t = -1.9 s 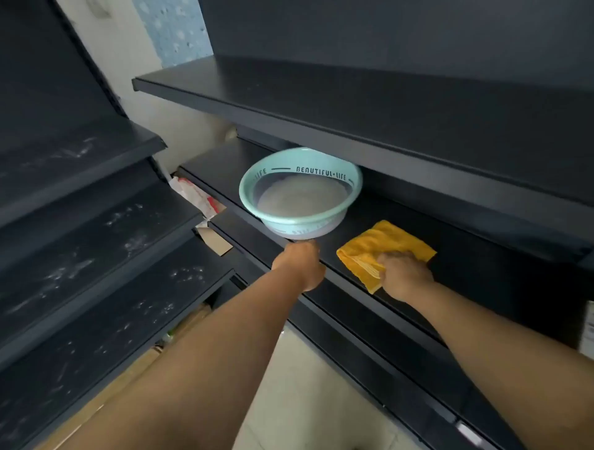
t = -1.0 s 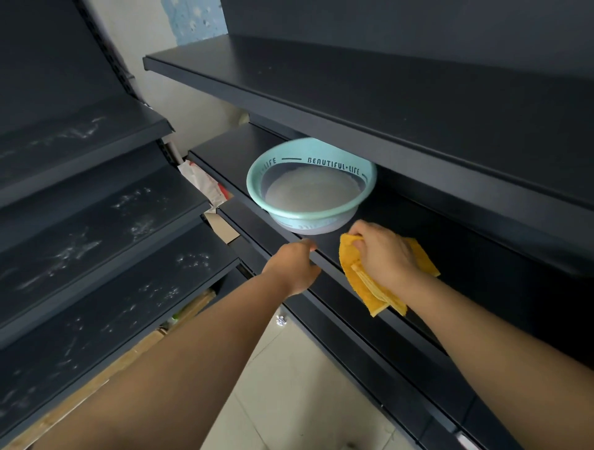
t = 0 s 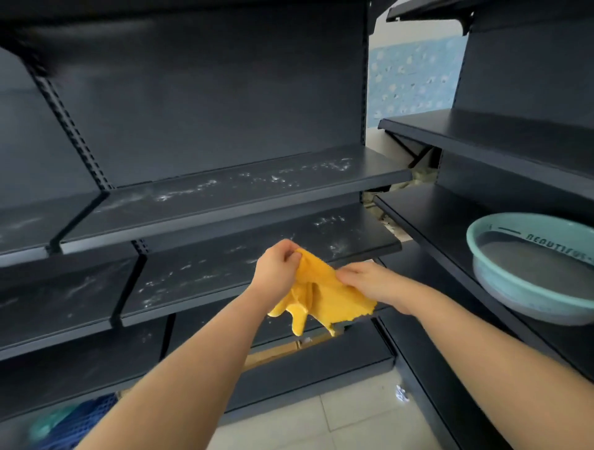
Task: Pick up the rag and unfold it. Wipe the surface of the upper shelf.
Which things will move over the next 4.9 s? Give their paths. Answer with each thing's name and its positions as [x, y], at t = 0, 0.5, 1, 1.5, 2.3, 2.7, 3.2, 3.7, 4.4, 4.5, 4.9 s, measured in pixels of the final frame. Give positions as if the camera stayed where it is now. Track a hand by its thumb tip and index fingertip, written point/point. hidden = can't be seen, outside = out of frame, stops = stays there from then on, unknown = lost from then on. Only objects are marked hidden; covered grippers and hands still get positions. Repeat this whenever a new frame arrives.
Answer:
yellow rag: [317, 293] [287, 300] [322, 189] [340, 148] [323, 175] [306, 171] [314, 166] [326, 166] [331, 166] [324, 168] [318, 170]
left hand: [294, 250]/[301, 253] [266, 264]/[259, 262] [292, 161]/[302, 150] [321, 152]/[329, 140] [277, 171]/[281, 169] [276, 168]/[272, 164] [285, 171]/[275, 163] [348, 158]/[330, 152] [346, 164]/[344, 156] [339, 166]/[336, 159] [334, 167]/[328, 159]
right hand: [334, 269]/[330, 277] [319, 230]/[313, 231] [350, 145]/[346, 142] [365, 139]/[355, 135] [303, 173]/[304, 161] [286, 170]/[289, 162] [299, 161]/[304, 154] [361, 159]/[361, 155] [364, 163]/[355, 156] [356, 164]/[348, 158] [351, 166]/[347, 165]

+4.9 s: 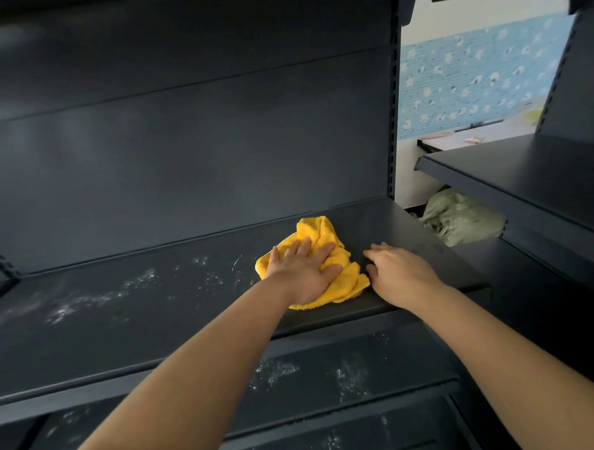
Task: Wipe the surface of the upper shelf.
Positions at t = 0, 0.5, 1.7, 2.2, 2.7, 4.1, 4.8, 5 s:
yellow rag: [313, 264] [273, 250] [243, 287] [178, 307] [159, 279] [89, 338] outside outside
left hand: [340, 264]/[332, 241] [290, 244]/[282, 229] [279, 281]/[253, 260] [200, 299]/[192, 279] [176, 273]/[173, 257] outside outside outside
right hand: [371, 263]/[365, 253] [327, 264]/[319, 257] [316, 271]/[299, 256] [235, 294]/[234, 290] [194, 291]/[202, 289] [20, 365]/[81, 307] outside outside

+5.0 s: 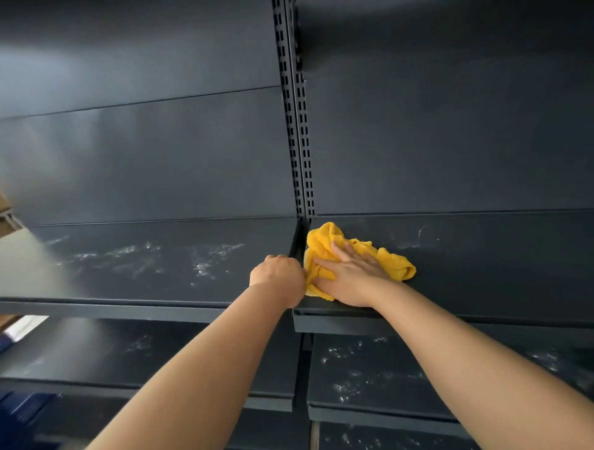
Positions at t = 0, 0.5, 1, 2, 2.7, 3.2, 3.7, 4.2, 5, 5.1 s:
yellow rag: [351, 261] [347, 240] [431, 245] [428, 229] [335, 236] [356, 264] [398, 282] [435, 294] [319, 270] [286, 271]
left hand: [296, 271]/[291, 275] [314, 263]/[299, 248] [353, 264]/[335, 248] [358, 250]/[345, 255] [314, 261]/[282, 246] [322, 251]/[285, 252] [312, 266]/[293, 265] [291, 300]/[290, 297] [205, 279]/[220, 273] [197, 271]/[214, 257]
right hand: [311, 276]/[312, 256] [324, 246]/[324, 231] [409, 250]/[402, 234] [405, 228]/[405, 213] [312, 243]/[307, 231] [336, 279]/[323, 265] [377, 290]/[362, 274] [406, 299]/[394, 282] [298, 252]/[303, 256] [263, 260]/[267, 255]

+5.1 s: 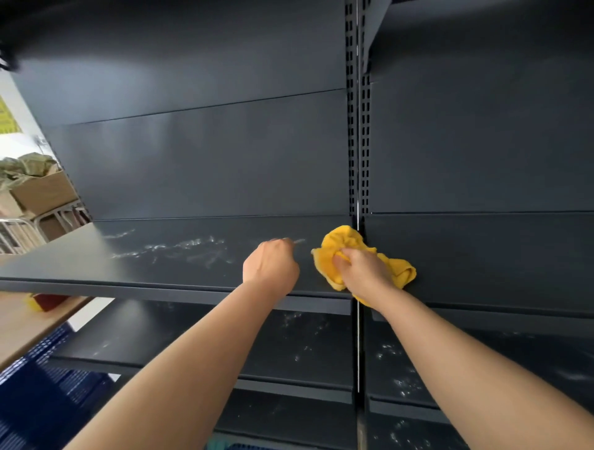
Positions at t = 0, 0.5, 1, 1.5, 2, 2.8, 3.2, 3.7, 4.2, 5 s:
yellow rag: [357, 264] [329, 270] [327, 250] [326, 237] [275, 232] [277, 247] [262, 266] [209, 270] [217, 247] [202, 232]
left hand: [278, 261]/[289, 249] [320, 244]/[310, 247] [345, 242]/[338, 227] [337, 229]/[336, 218] [279, 227]/[281, 216] [300, 242]/[287, 229] [280, 261]/[274, 244] [224, 261]/[221, 250] [230, 242]/[229, 230] [209, 227]/[214, 219]
right hand: [337, 252]/[336, 248] [349, 249]/[338, 236] [374, 240]/[378, 258] [362, 247]/[369, 243] [313, 244]/[317, 239] [320, 237]/[317, 234] [309, 252]/[304, 243] [259, 261]/[263, 260] [243, 249]/[248, 248] [228, 239]/[241, 226]

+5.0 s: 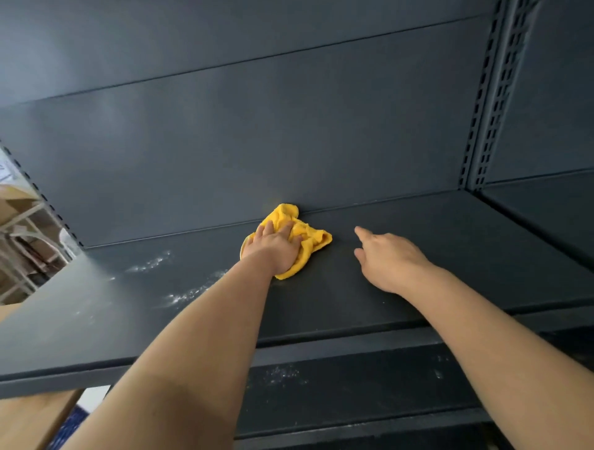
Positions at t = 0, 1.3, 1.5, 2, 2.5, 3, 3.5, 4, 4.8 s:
yellow rag: [284, 239] [425, 305] [395, 315] [274, 324] [235, 306] [228, 268] [193, 257] [135, 265] [45, 314]
left hand: [301, 232]/[291, 219] [487, 330]/[425, 262] [425, 344]/[411, 273] [302, 318]/[288, 276] [119, 308]/[127, 302] [112, 287]/[121, 284] [64, 297]/[72, 292] [30, 301]/[47, 298] outside
right hand: [358, 244]/[359, 224] [523, 269]/[492, 255] [476, 269]/[450, 255] [291, 288]/[279, 271] [178, 319]/[222, 259] [186, 269]/[210, 243] [154, 260]/[166, 242] [94, 269]/[109, 252] outside/[4, 317]

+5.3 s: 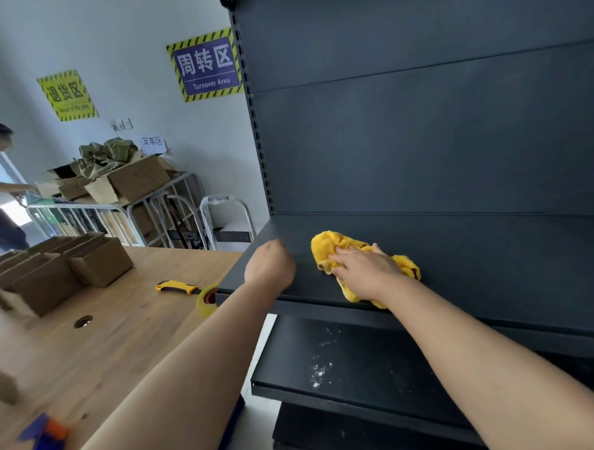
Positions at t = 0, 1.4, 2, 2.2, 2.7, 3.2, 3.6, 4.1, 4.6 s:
yellow rag: [360, 267] [332, 282] [302, 273] [268, 274] [273, 249] [303, 245] [387, 257] [509, 279] [508, 317]
left hand: [276, 257]/[280, 246] [273, 265]/[277, 253] [324, 265]/[313, 252] [283, 263]/[278, 251] [288, 242]/[288, 231] [334, 246]/[321, 229] [424, 254]/[407, 238] [568, 284]/[534, 257] [550, 339]/[529, 304]
right hand: [334, 264]/[325, 254] [312, 261]/[304, 254] [359, 262]/[347, 248] [334, 267]/[325, 253] [333, 265]/[330, 257] [374, 251]/[363, 245] [515, 289]/[489, 267] outside outside/[588, 320]

